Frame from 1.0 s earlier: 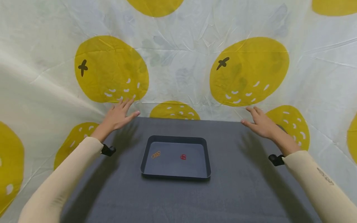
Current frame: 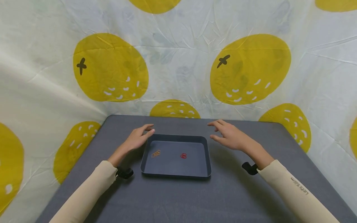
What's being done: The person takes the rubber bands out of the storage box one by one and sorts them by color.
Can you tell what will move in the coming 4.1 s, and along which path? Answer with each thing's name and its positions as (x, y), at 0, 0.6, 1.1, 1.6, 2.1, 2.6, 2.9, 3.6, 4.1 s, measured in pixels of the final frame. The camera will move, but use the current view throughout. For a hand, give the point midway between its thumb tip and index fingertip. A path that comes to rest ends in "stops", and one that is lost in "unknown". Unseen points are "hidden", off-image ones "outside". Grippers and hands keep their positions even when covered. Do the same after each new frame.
left hand: (157, 127) (157, 135) stops
right hand: (213, 132) (189, 135) (176, 139) (167, 144) (162, 148) (161, 150) stops

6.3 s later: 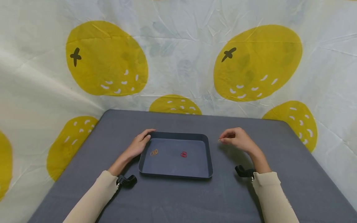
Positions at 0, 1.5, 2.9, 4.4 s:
right hand: (224, 141) (227, 143) (227, 141) (176, 134)

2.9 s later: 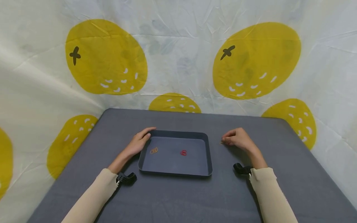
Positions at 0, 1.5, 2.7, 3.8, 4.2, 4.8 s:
right hand: (226, 139) (175, 132) (160, 148) stops

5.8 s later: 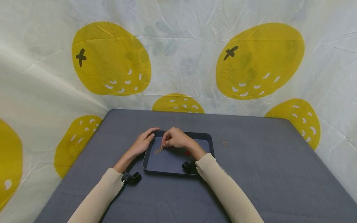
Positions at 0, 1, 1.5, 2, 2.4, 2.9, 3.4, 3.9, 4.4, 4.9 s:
orange rubber band: (162, 148) (182, 136) (208, 134) (223, 138) (229, 141) (230, 144) stops
right hand: (165, 146) (187, 135) (213, 133) (228, 138) (234, 140) (237, 144) (235, 144) (235, 144) (235, 143) (234, 140)

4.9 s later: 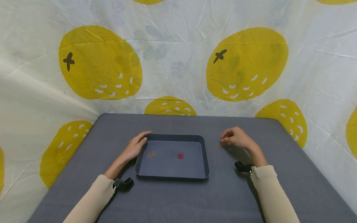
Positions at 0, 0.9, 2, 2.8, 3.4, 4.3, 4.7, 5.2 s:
right hand: (226, 141) (219, 139) (190, 139) (168, 146) (158, 152) stops

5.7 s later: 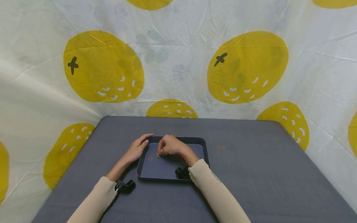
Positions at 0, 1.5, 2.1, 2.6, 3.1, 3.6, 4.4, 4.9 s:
orange rubber band: (158, 155) (186, 138) (207, 139) (218, 141) (226, 147) stops
orange rubber band: (158, 155) (187, 139) (190, 147) stops
right hand: (162, 154) (191, 139) (211, 139) (224, 142) (231, 146) stops

